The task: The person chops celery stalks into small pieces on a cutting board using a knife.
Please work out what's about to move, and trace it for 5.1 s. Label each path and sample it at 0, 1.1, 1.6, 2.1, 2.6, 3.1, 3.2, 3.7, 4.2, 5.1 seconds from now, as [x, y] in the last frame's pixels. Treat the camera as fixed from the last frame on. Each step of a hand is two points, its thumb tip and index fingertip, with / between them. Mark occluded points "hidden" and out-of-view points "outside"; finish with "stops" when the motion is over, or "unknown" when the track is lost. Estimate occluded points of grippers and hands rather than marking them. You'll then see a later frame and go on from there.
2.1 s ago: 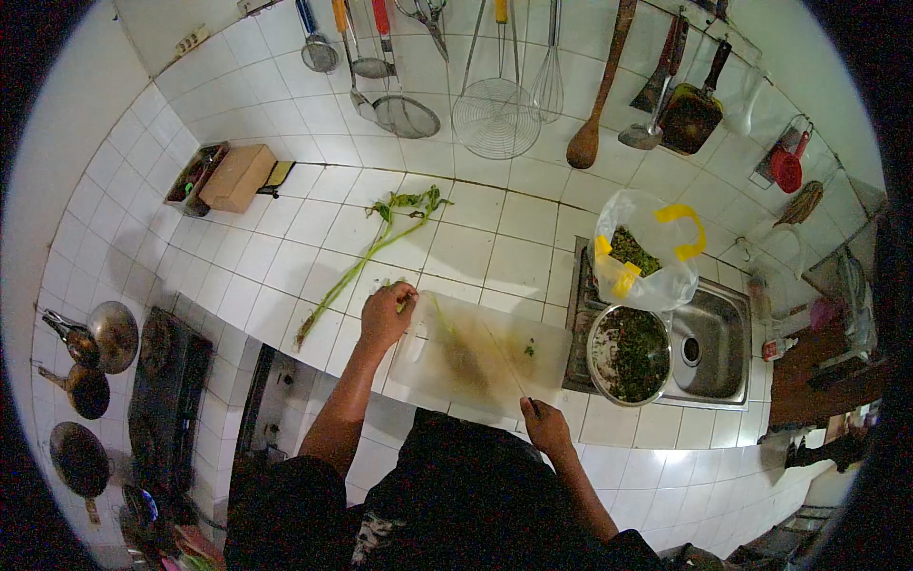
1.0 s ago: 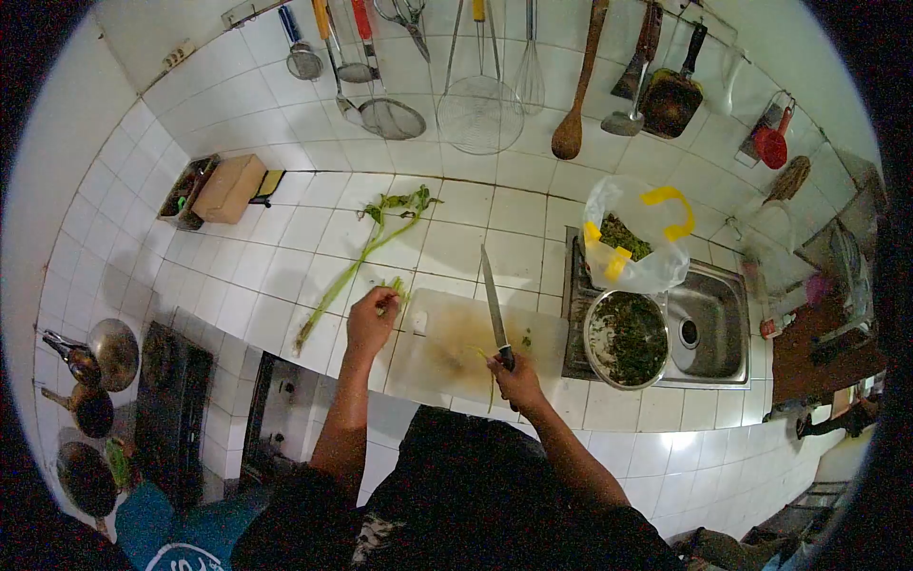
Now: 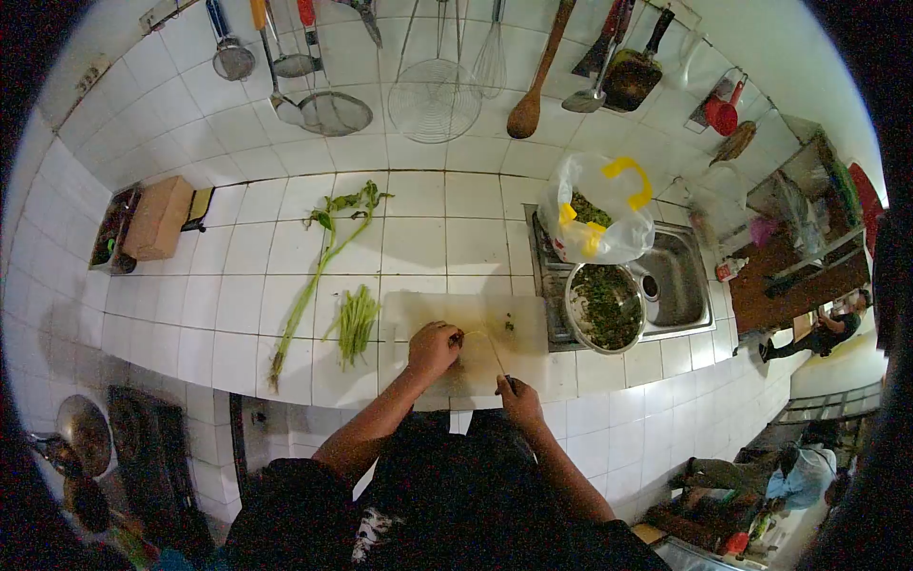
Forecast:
kitchen knife with black handle: [498, 361] [501, 362] [509, 369] [503, 371] [494, 367] [515, 369] [515, 370] [504, 372] [498, 362] [504, 370]
short celery stalk pieces: [462, 335] [474, 324] [481, 325] [484, 327] [470, 321] [486, 323] stops
left hand: [458, 342]/[457, 336] [465, 325]/[466, 321] [475, 330]/[474, 326] [473, 331]/[474, 326] [464, 324]/[465, 320] [480, 329]/[477, 326] [481, 328]/[477, 326] [475, 328]/[476, 323] stops
right hand: [501, 376]/[501, 388] [508, 385]/[511, 395] [516, 391]/[518, 402] [511, 396]/[513, 410] [507, 390]/[507, 402] [521, 393]/[520, 402] [521, 394]/[520, 402] [514, 397]/[514, 407] [504, 383]/[505, 396] [508, 391]/[510, 404]

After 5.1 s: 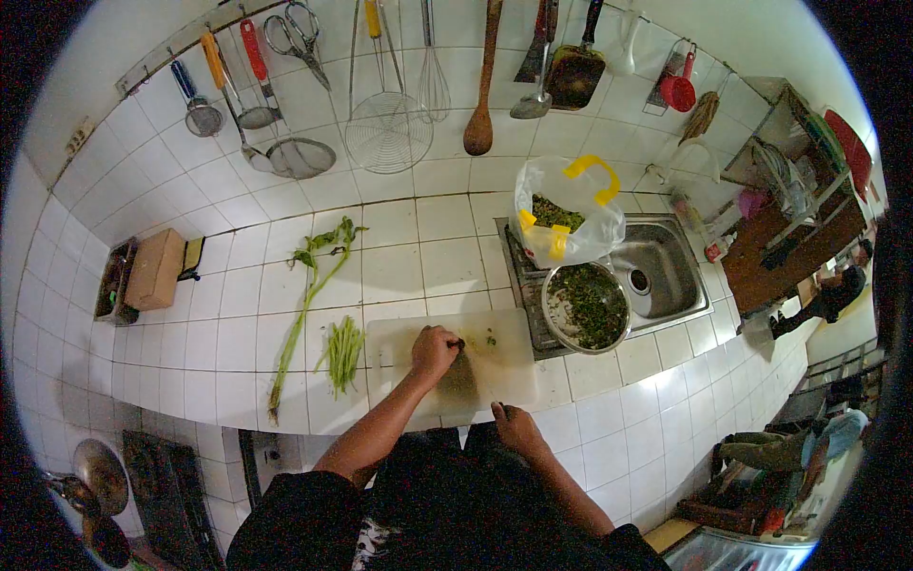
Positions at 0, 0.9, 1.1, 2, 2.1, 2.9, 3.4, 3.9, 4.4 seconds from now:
right hand: [494, 403]/[500, 416] [496, 399]/[502, 414] [496, 400]/[503, 416] [507, 390]/[516, 404] [507, 391]/[516, 407] [507, 390]/[515, 402] [506, 397]/[511, 408] stops

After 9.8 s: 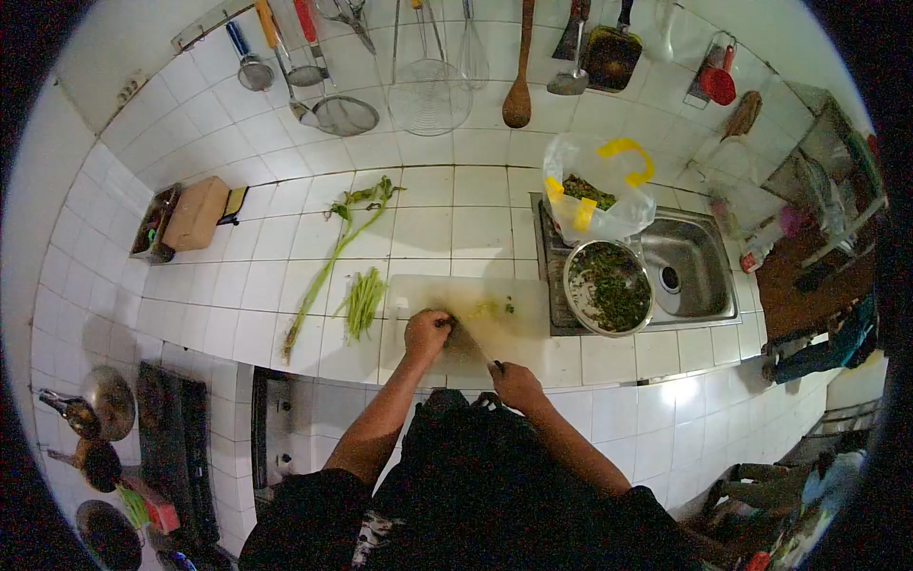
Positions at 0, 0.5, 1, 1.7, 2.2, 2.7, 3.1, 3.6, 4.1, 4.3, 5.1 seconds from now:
kitchen knife with black handle: [476, 347] [473, 347] [480, 353] [474, 353] [485, 351] [479, 346] [465, 348] [466, 354] [478, 352] [470, 357] [503, 349]
left hand: [447, 323]/[445, 316] [447, 325]/[446, 317] [446, 325]/[444, 318] [443, 329]/[441, 320] [447, 328]/[442, 322] [444, 331]/[439, 325] [440, 331]/[437, 323] [437, 331]/[434, 324] [442, 333]/[439, 326] [436, 333]/[434, 326] [465, 317]/[461, 313]
right hand: [492, 363]/[502, 378] [488, 364]/[496, 377] [496, 368]/[503, 383] [489, 370]/[497, 384] [500, 369]/[506, 385] [493, 365]/[503, 380] [479, 367]/[489, 379] [483, 370]/[494, 385] [493, 369]/[500, 379] [486, 374]/[495, 387] [514, 367]/[518, 380]

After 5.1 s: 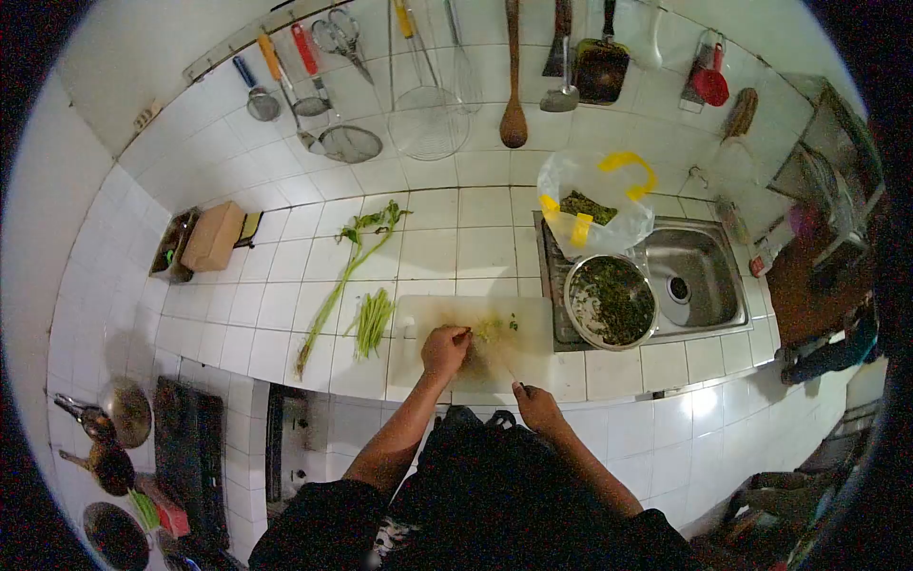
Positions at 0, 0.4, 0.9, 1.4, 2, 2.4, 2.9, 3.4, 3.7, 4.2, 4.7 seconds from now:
kitchen knife with black handle: [505, 365] [479, 364] [495, 361] [514, 358] [532, 348] [525, 335] [503, 306] [494, 315] [504, 326] [499, 359] [492, 357]
thin celery stalk pieces: hidden hidden hidden hidden hidden hidden hidden [366, 311] [431, 313] [458, 328] [460, 325]
chopped celery bits: [488, 328] [488, 328] [499, 327] [509, 323] stops
left hand: [468, 335]/[464, 331] [453, 350]/[448, 345] [455, 351]/[450, 348] [456, 352]/[450, 350] [483, 332]/[478, 316] [487, 331]/[481, 313] [377, 317]/[370, 311] [386, 316]/[383, 311] [436, 314]/[434, 309] [461, 335]/[459, 328] [459, 328]/[455, 323]
right hand: [516, 382]/[521, 395] [492, 386]/[499, 398] [507, 379]/[512, 394] [526, 376]/[531, 392] [536, 367]/[541, 382] [538, 359]/[545, 368] [521, 361]/[521, 351] [509, 330]/[521, 344] [515, 342]/[525, 355] [506, 378]/[517, 391] [505, 372]/[516, 386]

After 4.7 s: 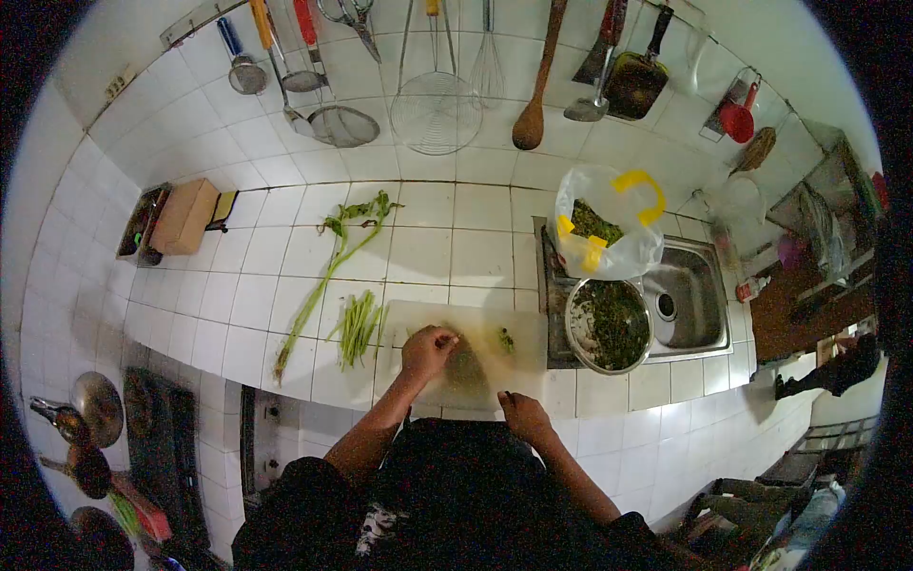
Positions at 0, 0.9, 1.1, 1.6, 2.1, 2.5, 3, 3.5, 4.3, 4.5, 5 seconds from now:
kitchen knife with black handle: [486, 374] [481, 388] [471, 386] [484, 391] [499, 382] [482, 373] [501, 379] [504, 381] [497, 382] [493, 374] [491, 387]
thin celery stalk pieces: [455, 340] [465, 354] [468, 352] [468, 352] [460, 340] [421, 341] [460, 336] [454, 338] [461, 334] [471, 336] [475, 340]
left hand: [454, 344]/[450, 338] [442, 375]/[442, 361] [440, 369]/[441, 361] [406, 328]/[404, 317] [464, 355]/[463, 347] [437, 361]/[435, 357] [467, 347]/[467, 340] stops
right hand: [500, 392]/[508, 403] [499, 401]/[504, 408] [491, 412]/[498, 422] [495, 411]/[500, 418] [510, 404]/[512, 415] [492, 397]/[499, 409] [512, 399]/[513, 414] [507, 403]/[510, 418] [500, 402]/[503, 417] [498, 393]/[500, 408] [496, 409]/[497, 424]

